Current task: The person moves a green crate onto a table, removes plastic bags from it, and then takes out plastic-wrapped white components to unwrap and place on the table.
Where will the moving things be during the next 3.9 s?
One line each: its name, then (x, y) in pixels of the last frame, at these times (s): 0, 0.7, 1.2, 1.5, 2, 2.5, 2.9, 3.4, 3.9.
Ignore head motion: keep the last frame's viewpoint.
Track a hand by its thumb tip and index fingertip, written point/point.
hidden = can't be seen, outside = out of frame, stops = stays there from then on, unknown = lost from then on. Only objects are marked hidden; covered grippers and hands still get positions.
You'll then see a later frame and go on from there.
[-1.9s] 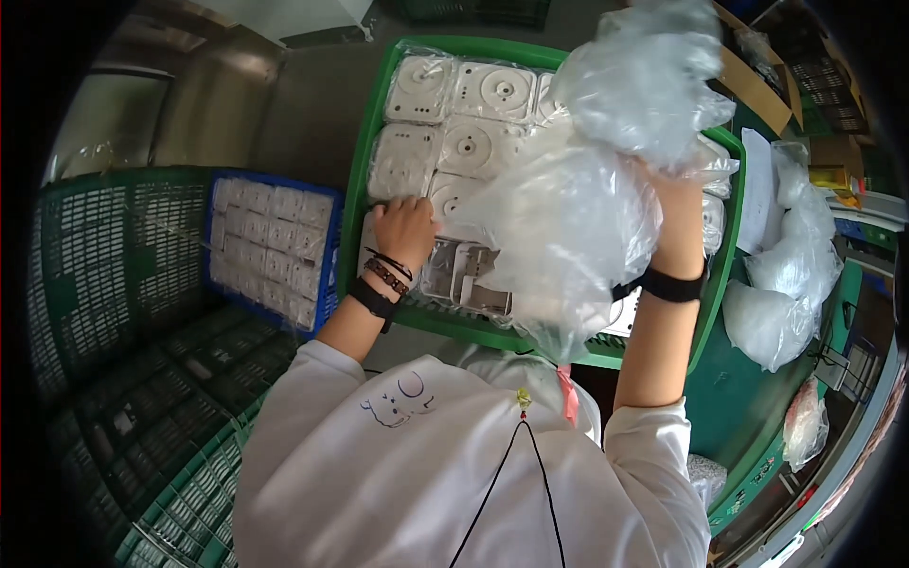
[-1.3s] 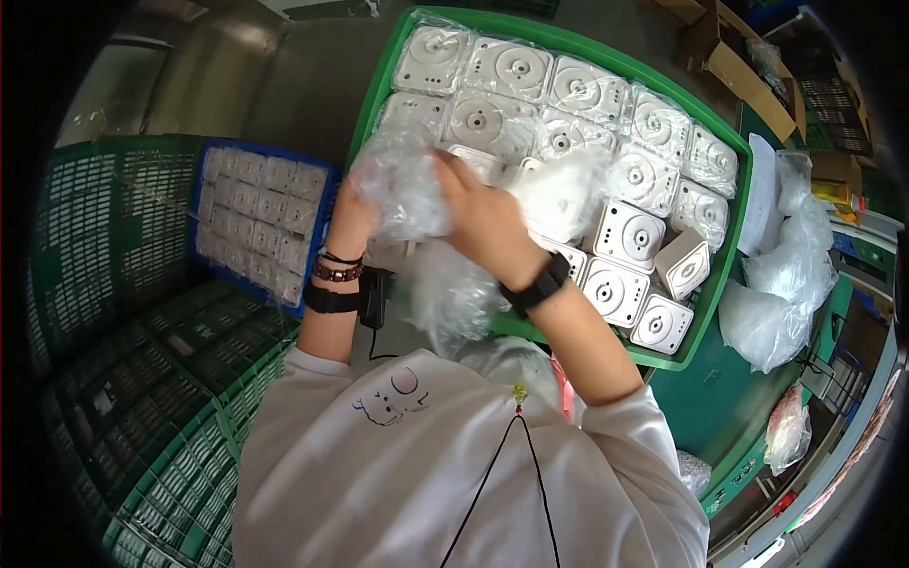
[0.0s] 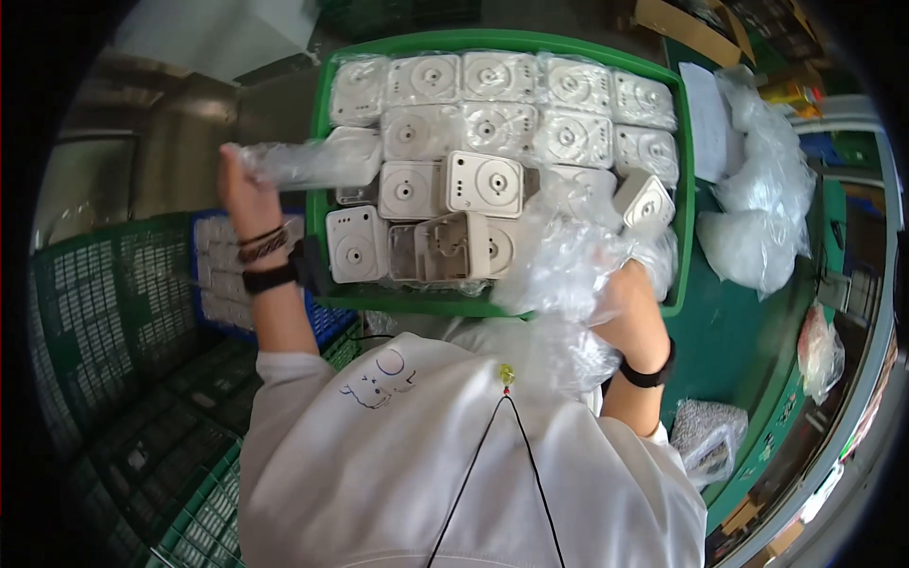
large bunch of clear plastic bags: (571, 277) (681, 306) (728, 308) (725, 254) (665, 272) (639, 278) (638, 270) (641, 224) (594, 269)
white square plastic housing: (646, 152) (646, 152) (633, 137) (682, 132) (649, 150) stops
left hand: (229, 161)/(244, 157) (676, 172)/(672, 152) (604, 77)/(594, 82) (646, 36)/(645, 50) (545, 118)/(541, 113) (526, 118)/(526, 110) (536, 97)/(529, 95) (617, 116)/(612, 123) (473, 119)/(469, 111)
right hand: (574, 303)/(572, 256) (671, 310)/(672, 286) (719, 314)/(719, 295) (720, 247)/(726, 221) (671, 318)/(660, 274) (643, 318)/(633, 282) (642, 310)/(637, 275) (628, 231)/(629, 200) (591, 314)/(583, 280)

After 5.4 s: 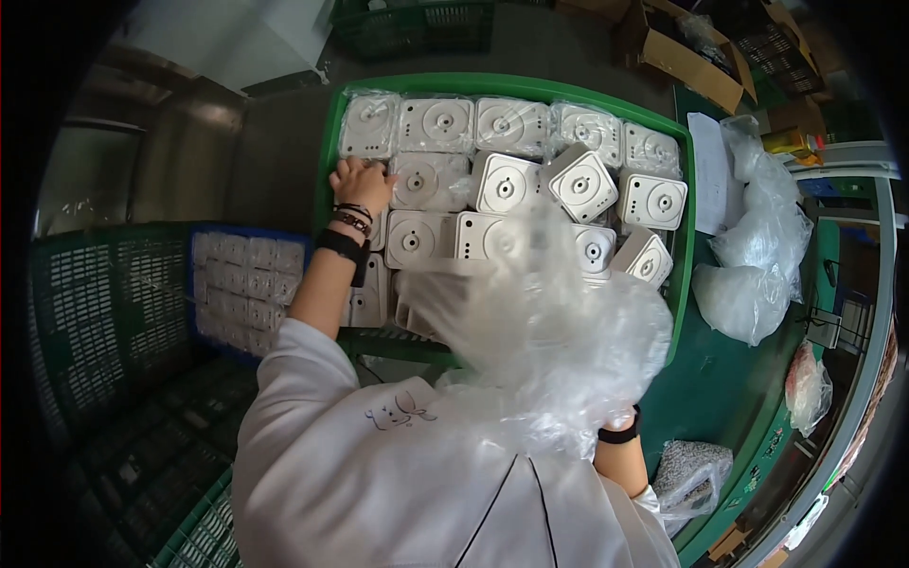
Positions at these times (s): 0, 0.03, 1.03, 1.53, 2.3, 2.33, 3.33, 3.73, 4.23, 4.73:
large bunch of clear plastic bags: (554, 341) (559, 341) (705, 423) (706, 461) (724, 493) (723, 500) (738, 453) (734, 456) (755, 442) (733, 473)
left hand: (394, 166)/(380, 159) (393, 166)/(380, 159) (727, 406)/(721, 396) (804, 402)/(809, 389) (851, 445)/(847, 449) (866, 431)/(865, 430) (738, 449)/(738, 448) (736, 467)/(743, 454) (757, 449)/(770, 426) (758, 476)/(777, 461)
right hand: (571, 386)/(571, 325) (575, 386)/(577, 327) (662, 430)/(684, 397) (689, 472)/(705, 456) (705, 461)/(715, 447) (700, 462)/(710, 447) (743, 456)/(753, 449) (722, 458)/(739, 454) (742, 508)/(750, 483) (739, 482)/(739, 470)

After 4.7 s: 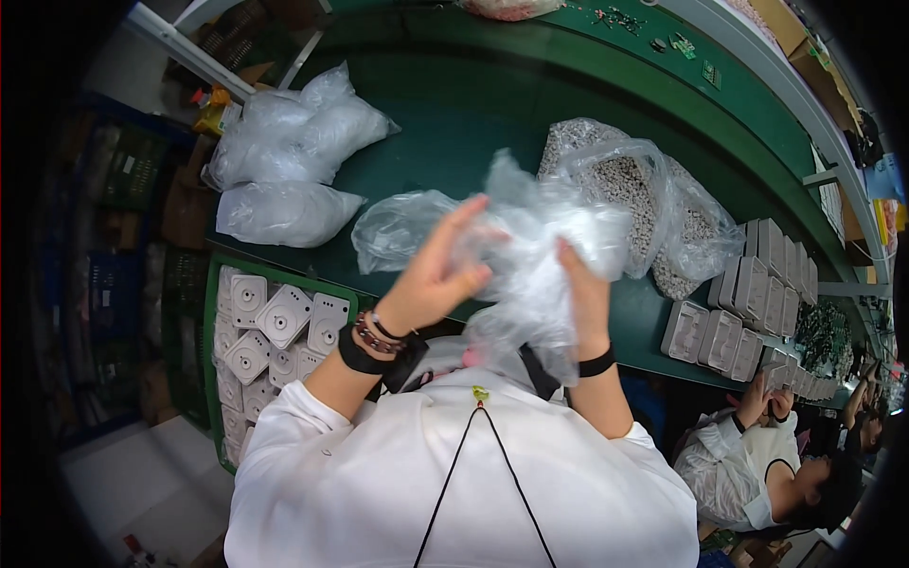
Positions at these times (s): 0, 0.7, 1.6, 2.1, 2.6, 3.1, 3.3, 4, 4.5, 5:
large bunch of clear plastic bags: (543, 256) (474, 326) (474, 316) (521, 323) (521, 236) (471, 252) (486, 256) (418, 256) (411, 189) (378, 235)
left hand: (485, 268)/(478, 205) (423, 225)/(456, 158) (422, 205)/(458, 151) (452, 213)/(444, 209) (504, 310)/(522, 304) (522, 364)/(539, 343) (441, 269)/(418, 223) (395, 251)/(417, 243) (366, 285)/(369, 285) (281, 461)/(276, 462)
right hand: (556, 248)/(558, 227) (482, 353)/(454, 280) (476, 333)/(471, 251) (519, 330)/(529, 264) (504, 227)/(502, 205) (474, 225)/(467, 219) (472, 248)/(467, 229) (463, 279)/(462, 225) (422, 175)/(421, 157) (341, 220)/(341, 195)

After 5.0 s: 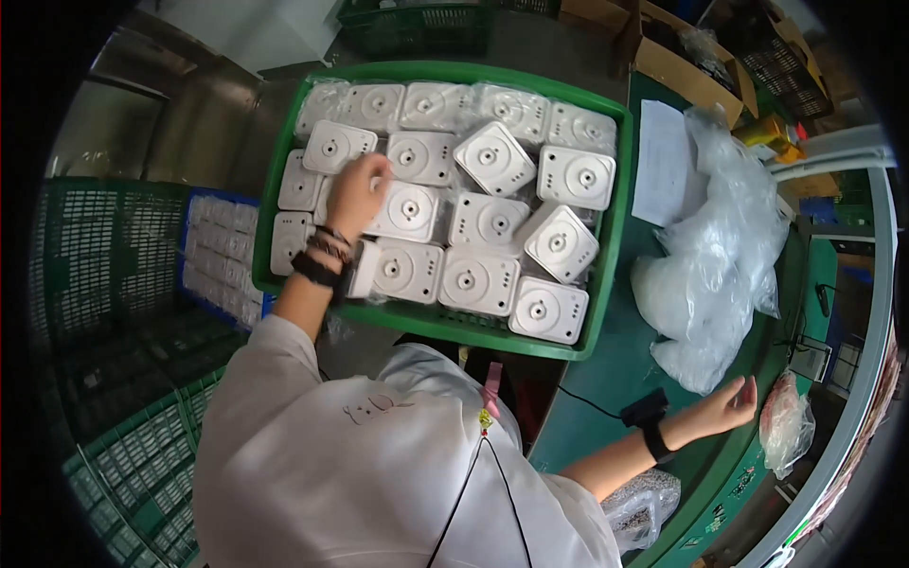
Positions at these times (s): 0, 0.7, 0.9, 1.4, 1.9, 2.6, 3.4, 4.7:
small bunch of clear plastic bags: hidden hidden hidden (316, 121) (320, 120) (330, 105) (349, 148) (507, 264)
left hand: (391, 177)/(387, 167) (332, 119)/(313, 112) (322, 137)/(308, 127) (293, 116)/(289, 119) (313, 123)/(306, 120) (318, 69)/(307, 71) (364, 104)/(365, 97) (425, 64)/(419, 62)
right hand: (731, 359)/(750, 365) (422, 214)/(422, 192) (430, 229)/(431, 210) (429, 229)/(428, 212) (425, 238)/(426, 223) (431, 241)/(432, 227) (375, 177)/(369, 153) (535, 281)/(536, 264)

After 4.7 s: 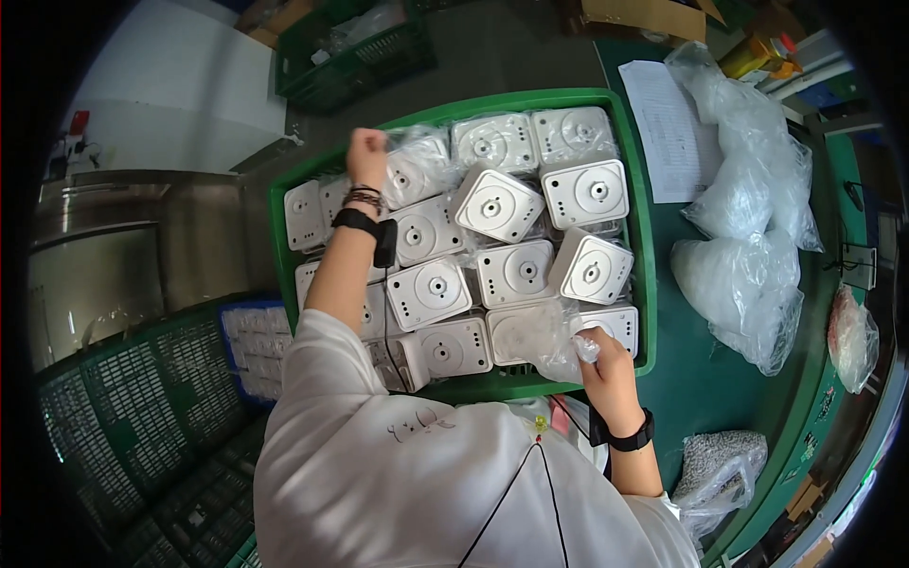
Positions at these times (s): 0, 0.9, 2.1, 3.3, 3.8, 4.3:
small bunch of clear plastic bags: (557, 345) (578, 344) (646, 349) (665, 352) (584, 357) (497, 378)
left hand: (390, 135)/(382, 134) (331, 119)/(327, 121) (400, 125)/(404, 133) (464, 79)/(474, 87) (591, 320)/(592, 318) (350, 204)/(338, 200)
right hand: (588, 352)/(584, 336) (610, 360)/(600, 338) (661, 353)/(665, 343) (681, 360)/(694, 359) (592, 356)/(621, 323) (500, 395)/(499, 369)

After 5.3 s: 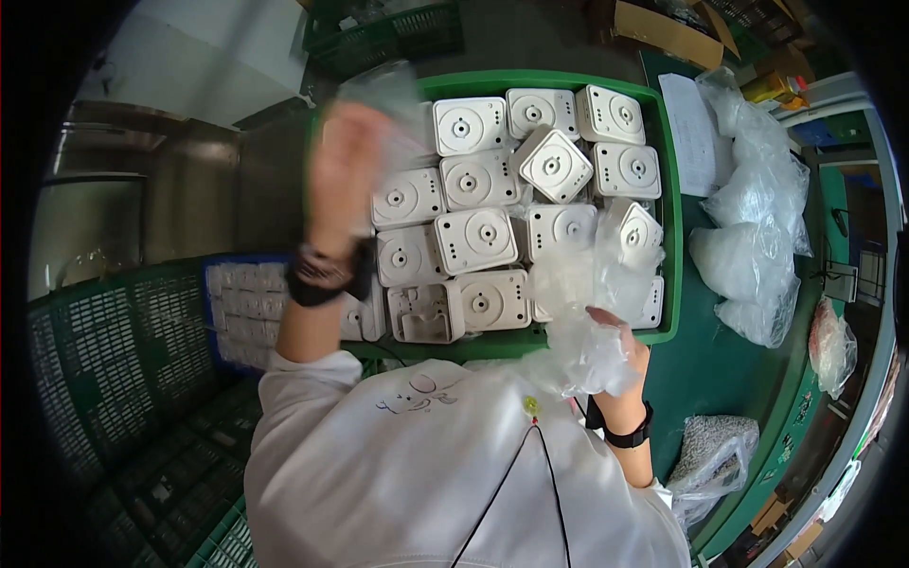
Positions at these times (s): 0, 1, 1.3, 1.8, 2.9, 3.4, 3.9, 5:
small bunch of clear plastic bags: (585, 319) (737, 443) (745, 437) (752, 427) (758, 429) (758, 393) (727, 406) (788, 306)
left hand: (367, 138)/(379, 141) (735, 438)/(737, 418) (748, 430)/(743, 428) (732, 440)/(761, 428) (769, 432)/(764, 431) (759, 427)/(758, 426) (719, 442)/(723, 443) (787, 284)/(798, 277)
right hand: (576, 344)/(592, 309) (752, 429)/(767, 421) (730, 449)/(762, 444) (754, 436)/(754, 403) (757, 413)/(759, 396) (743, 390)/(748, 377) (715, 379)/(716, 371) (720, 439)/(722, 435)

